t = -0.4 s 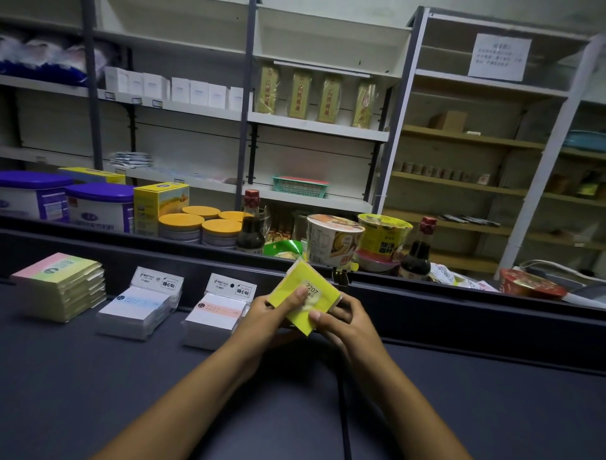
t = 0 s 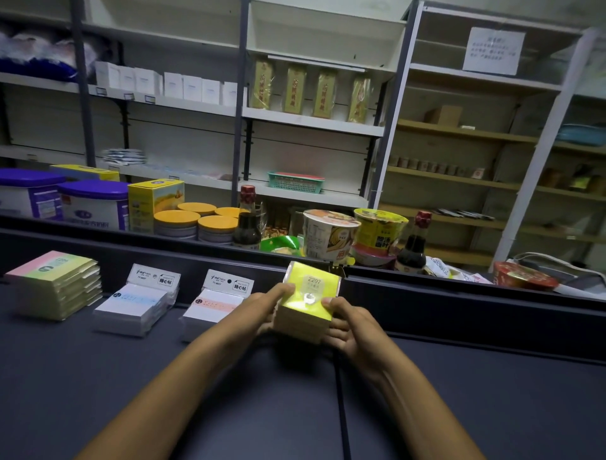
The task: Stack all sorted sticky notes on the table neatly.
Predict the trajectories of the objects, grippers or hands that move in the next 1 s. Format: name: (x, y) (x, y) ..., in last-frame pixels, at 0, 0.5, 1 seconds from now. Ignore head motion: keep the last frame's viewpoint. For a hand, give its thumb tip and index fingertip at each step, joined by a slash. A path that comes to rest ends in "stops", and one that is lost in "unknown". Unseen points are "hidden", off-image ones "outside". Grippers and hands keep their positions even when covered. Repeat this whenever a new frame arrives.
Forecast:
stack of yellow sticky note packs: (307, 302) (301, 313) (301, 317)
left hand: (293, 285)/(301, 302) (292, 290)/(289, 319) (290, 292)/(280, 327)
right hand: (317, 304)/(311, 305) (316, 301)/(309, 314) (314, 302)/(308, 320)

